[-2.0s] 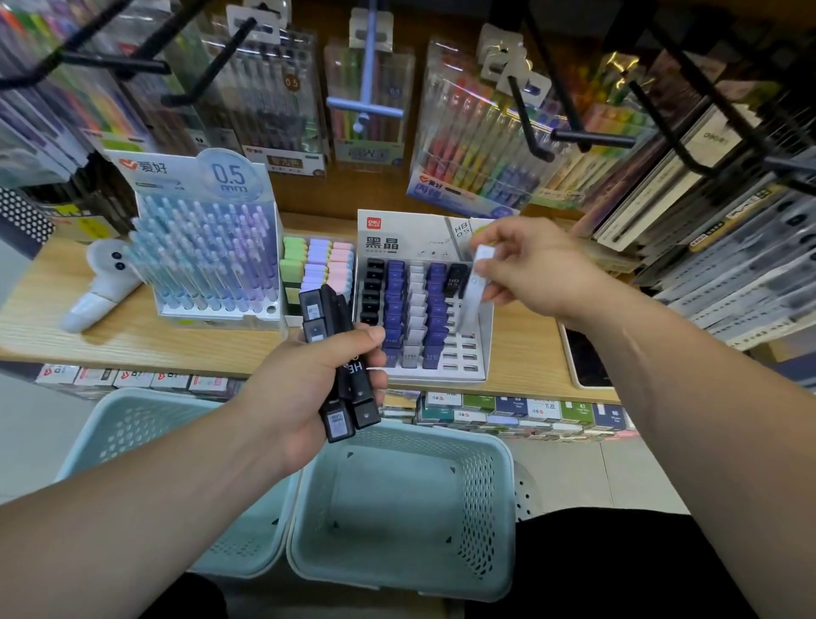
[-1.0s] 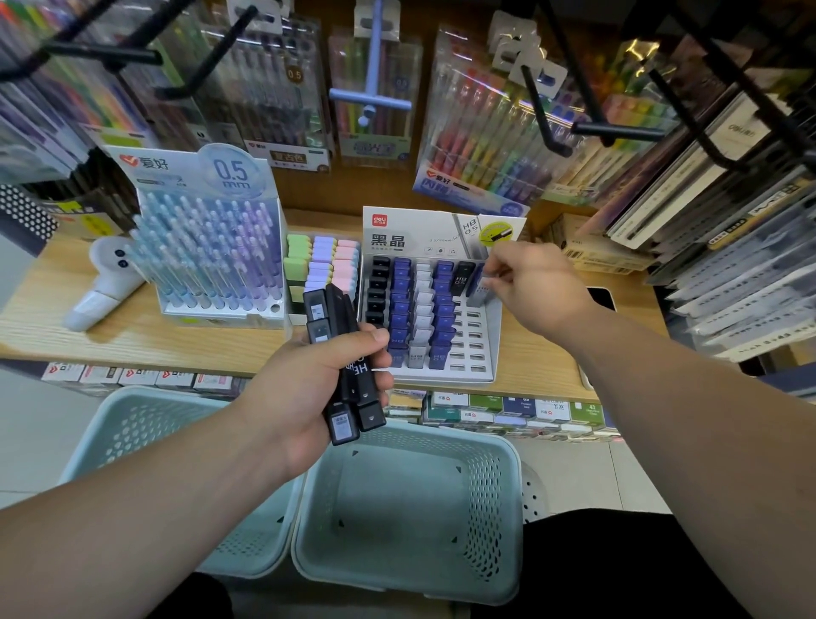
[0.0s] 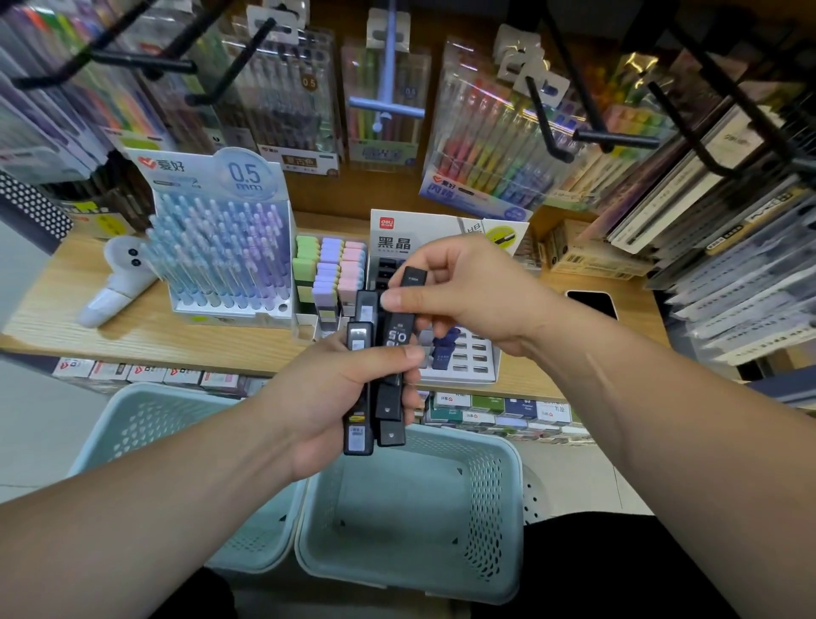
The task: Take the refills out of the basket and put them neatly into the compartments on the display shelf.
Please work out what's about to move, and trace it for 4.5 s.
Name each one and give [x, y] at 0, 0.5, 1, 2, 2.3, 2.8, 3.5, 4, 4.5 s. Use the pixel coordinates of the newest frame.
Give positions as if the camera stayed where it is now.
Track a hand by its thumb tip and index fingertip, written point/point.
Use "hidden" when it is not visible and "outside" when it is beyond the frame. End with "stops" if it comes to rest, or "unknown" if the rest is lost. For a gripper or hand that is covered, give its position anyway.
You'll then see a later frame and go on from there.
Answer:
bunch of black refill cases: [371, 376] [354, 356] [354, 359] [341, 357] [346, 360] [347, 360] [359, 371] [353, 368] [349, 368]
black refill case: [403, 313] [409, 349] [482, 282] [466, 286] [468, 286] [464, 287] hidden hidden hidden
black refill case: hidden hidden hidden hidden hidden hidden [416, 314] [443, 312] [472, 287]
left hand: [427, 356]/[428, 347] [395, 323]/[395, 317] [381, 336]/[393, 323] [373, 333]/[382, 321] [375, 334]/[384, 323] [376, 335]/[385, 324] [413, 332]/[415, 333] [401, 323]/[396, 333] [372, 323]/[390, 332]
right hand: [384, 305]/[398, 304] [416, 365]/[376, 303] [487, 264]/[482, 248] [470, 273]/[464, 263] [472, 272]/[466, 264] [473, 281]/[465, 273] [417, 280]/[434, 278] [436, 309]/[420, 269] [482, 277]/[478, 265]

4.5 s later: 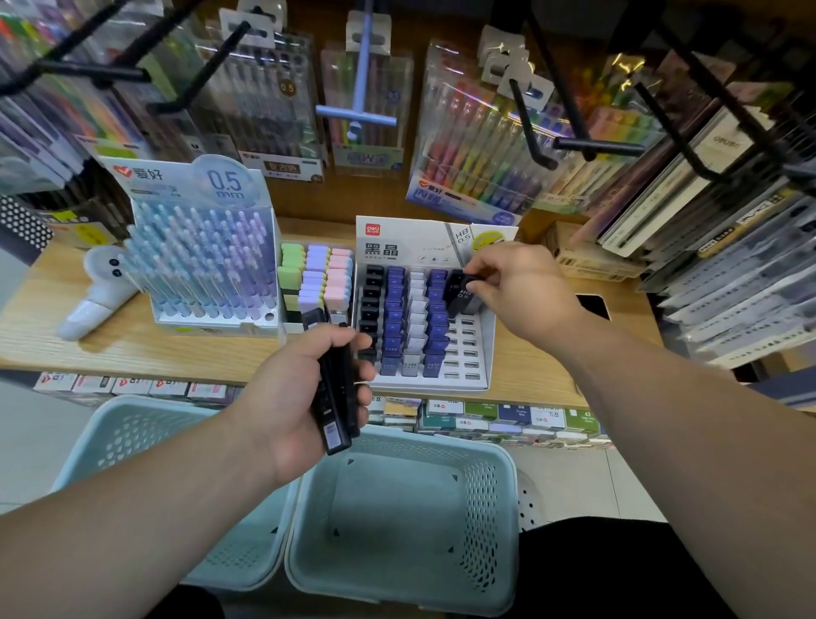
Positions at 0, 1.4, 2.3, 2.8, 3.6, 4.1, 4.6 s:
bunch of black refill cases: [334, 382] [346, 385] [322, 365] [325, 368] [339, 383] [358, 373] [342, 368]
black refill case: hidden [361, 386] [383, 337] [466, 286] [458, 307] [456, 314] hidden
left hand: [357, 334]/[376, 343] [381, 340]/[410, 343] [377, 321]/[370, 332] [361, 312]/[374, 326] [351, 311]/[374, 343] [369, 357]/[394, 346] [396, 346]/[390, 344]
right hand: [472, 283]/[468, 271] [430, 277]/[441, 278] [427, 369]/[390, 313] [453, 255]/[445, 236] [463, 294]/[462, 284] [456, 309]/[453, 303] [375, 317]/[394, 339]

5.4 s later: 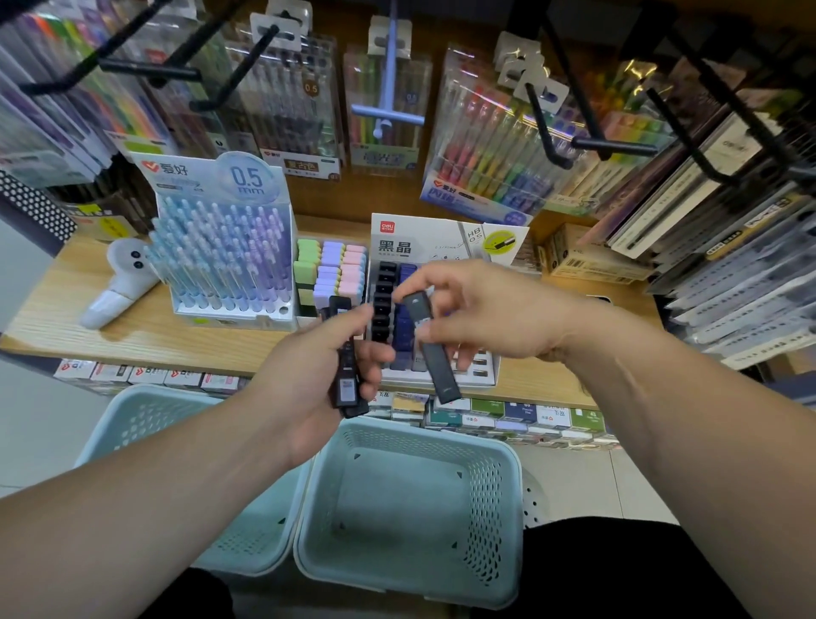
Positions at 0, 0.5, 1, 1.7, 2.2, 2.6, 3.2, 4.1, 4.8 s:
bunch of black refill cases: [345, 360] [360, 366] [361, 367] [357, 377] [352, 373] [351, 369] [344, 366] [342, 405] [447, 371]
black refill case: [432, 347] [477, 318] [469, 320] [467, 314] hidden hidden hidden hidden hidden
black refill case: hidden hidden hidden [378, 364] [411, 343] [415, 355] [476, 323] [470, 338] [466, 334]
left hand: [375, 311]/[378, 326] [366, 329]/[393, 337] [367, 329]/[393, 338] [400, 345]/[392, 338] [401, 355]/[395, 344] [400, 336]/[398, 341] [341, 309]/[362, 329] [367, 397]/[372, 404] [455, 347]/[450, 362]
right hand: [421, 334]/[399, 303] [483, 290]/[478, 281] [474, 304]/[467, 295] [460, 312]/[470, 296] [426, 325]/[423, 312] [409, 372]/[377, 311] [479, 312]/[485, 306] [477, 330]/[481, 327] [472, 321]/[481, 326]

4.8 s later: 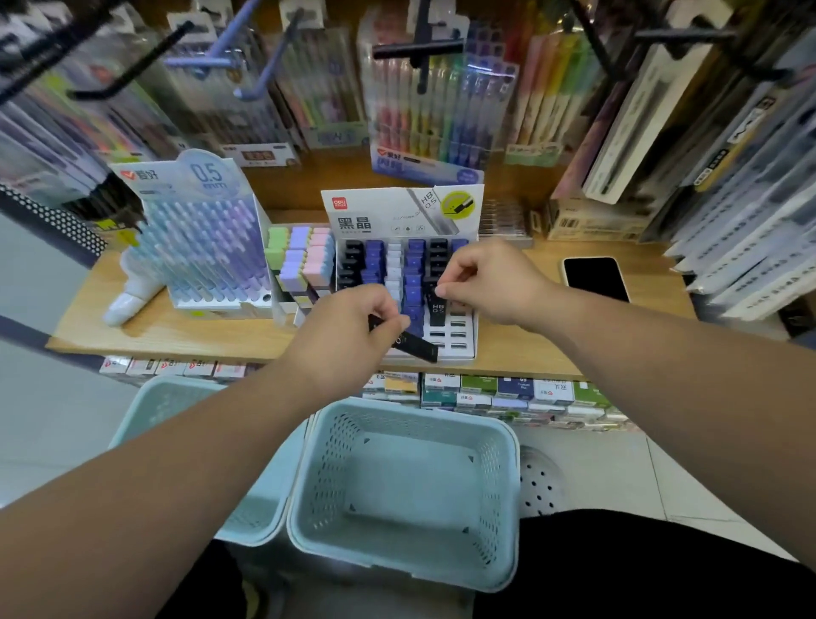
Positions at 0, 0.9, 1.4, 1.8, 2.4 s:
bunch of black refill cases: [403, 340] [430, 321] [439, 313] stops
left hand: [403, 313]/[395, 329] [423, 317]/[433, 310] [446, 316]/[459, 291] [338, 299]/[329, 284] [351, 359]/[332, 362]
right hand: [438, 291]/[445, 294] [455, 286]/[462, 290] [456, 282]/[460, 289] [443, 273]/[461, 286] [467, 294]/[476, 289]

